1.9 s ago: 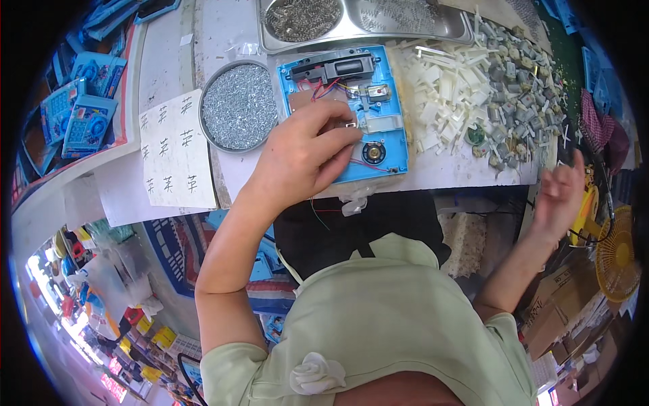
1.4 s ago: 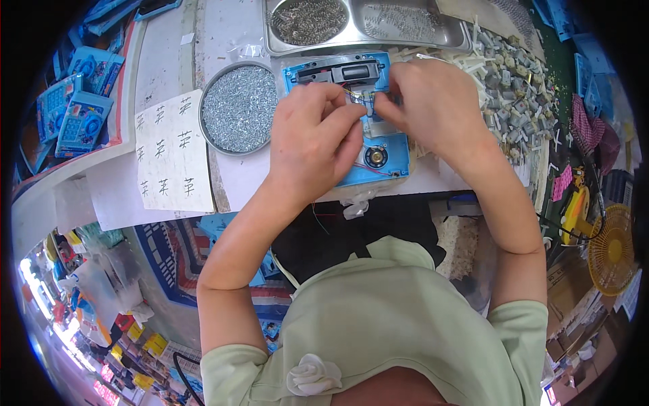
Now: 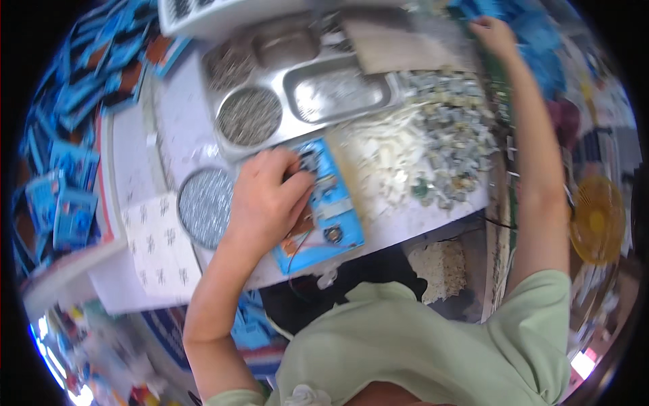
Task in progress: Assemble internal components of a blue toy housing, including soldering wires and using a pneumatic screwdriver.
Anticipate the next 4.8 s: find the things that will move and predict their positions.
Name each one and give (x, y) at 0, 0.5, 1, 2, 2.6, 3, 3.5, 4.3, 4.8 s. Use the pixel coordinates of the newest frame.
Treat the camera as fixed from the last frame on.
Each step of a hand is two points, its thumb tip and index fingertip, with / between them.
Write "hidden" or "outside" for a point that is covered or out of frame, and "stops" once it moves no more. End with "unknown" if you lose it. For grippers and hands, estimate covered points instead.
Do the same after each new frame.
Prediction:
blue plastic back cover: hidden hidden (472, 137) (299, 204) stops
left hand: (305, 190)/(305, 180) (306, 174)/(306, 151) (325, 197)/(288, 97) (296, 229)/(244, 190) (291, 244)/(251, 217) (285, 251)/(255, 229) (211, 231)/(207, 230) (216, 215)/(211, 214) (252, 186)/(243, 193)
right hand: (472, 25)/(477, 23) (489, 21)/(493, 15) (553, 132)/(553, 84) (356, 225)/(345, 183) (355, 227)/(333, 189) (352, 225)/(328, 198) (343, 212)/(327, 191) (202, 184)/(206, 174) (286, 141)/(290, 135)

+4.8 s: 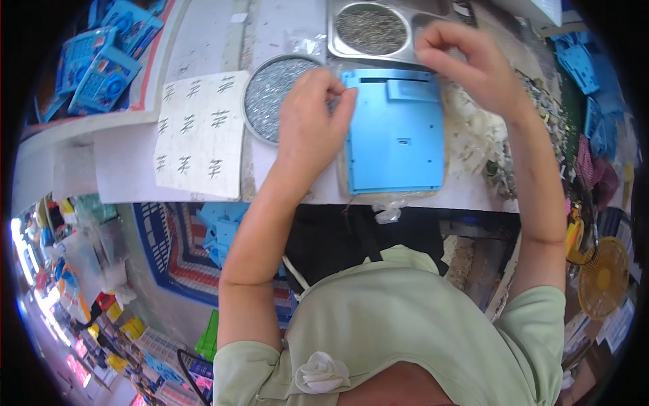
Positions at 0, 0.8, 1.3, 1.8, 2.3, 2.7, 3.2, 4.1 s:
gray power screwdriver: hidden hidden hidden hidden hidden hidden (501, 37) (529, 151)
left hand: (353, 88)/(340, 92) (419, 156)/(417, 161) (416, 135)/(424, 125) (413, 136)/(421, 127) (281, 103)/(273, 98) (279, 95)/(271, 102) (377, 149)/(377, 146) (299, 100)/(294, 90)
right hand: (422, 59)/(424, 57) (431, 165)/(440, 154) (426, 76)/(426, 67) (453, 81)/(452, 74) (428, 169)/(428, 155) (452, 168)/(459, 133) unknown

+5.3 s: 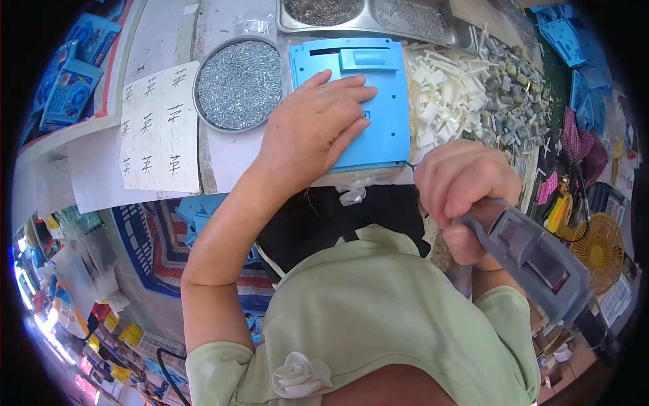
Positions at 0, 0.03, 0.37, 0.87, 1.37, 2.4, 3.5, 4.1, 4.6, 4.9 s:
gray power screwdriver: (512, 244) (512, 243) (512, 207) (523, 127) outside (512, 62) outside outside (374, 60) (344, 88)
left hand: (361, 121)/(357, 114) (361, 120)/(356, 115) (364, 120)/(358, 117) (364, 124)/(359, 119) (364, 127)/(358, 121) (341, 123)/(344, 116) (357, 125)/(352, 118) (350, 118)/(346, 114) (315, 125)/(314, 118) (312, 128)/(306, 119)
right hand: (454, 247)/(464, 204) (455, 248)/(464, 205) (442, 217)/(450, 168) (441, 146)/(450, 120) outside/(436, 3) (599, 158)/(508, 44) (251, 10)/(270, 4) (279, 0)/(257, 1) (443, 191)/(331, 66) (415, 231)/(300, 92)

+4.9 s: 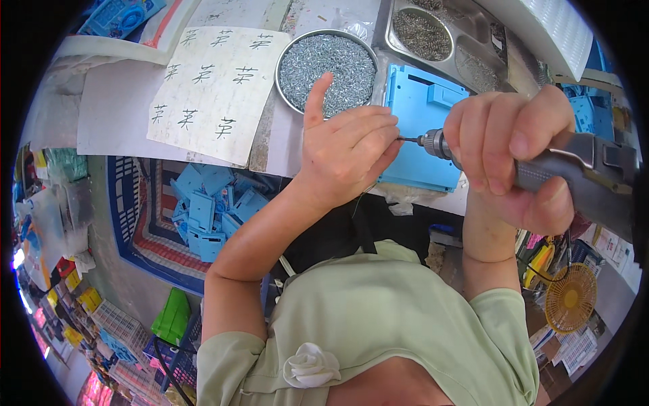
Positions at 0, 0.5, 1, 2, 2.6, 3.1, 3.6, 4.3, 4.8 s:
blue plastic back cover: (421, 126) (421, 126) (421, 126) (421, 126) (421, 126) (421, 126) (421, 126) (425, 132) (197, 235)
gray power screwdriver: (556, 164) (520, 138) (496, 160) (539, 197) (506, 232) (537, 223) (584, 181) (588, 207) (585, 161)
left hand: (392, 140)/(397, 132) (333, 77)/(325, 75) (369, 140)/(367, 134) (382, 160)/(383, 156) (385, 143)/(412, 135) (388, 146)/(413, 133) (419, 146)/(443, 137) (429, 101)/(436, 75) (191, 237)/(197, 237)
right hand: (564, 216)/(527, 147) (489, 155)/(459, 118) (415, 173)/(417, 142) (540, 246)/(507, 184) (433, 243)/(433, 201) (499, 245)/(483, 200) (562, 165)/(554, 138) (590, 205)/(580, 170) (587, 150)/(578, 134)

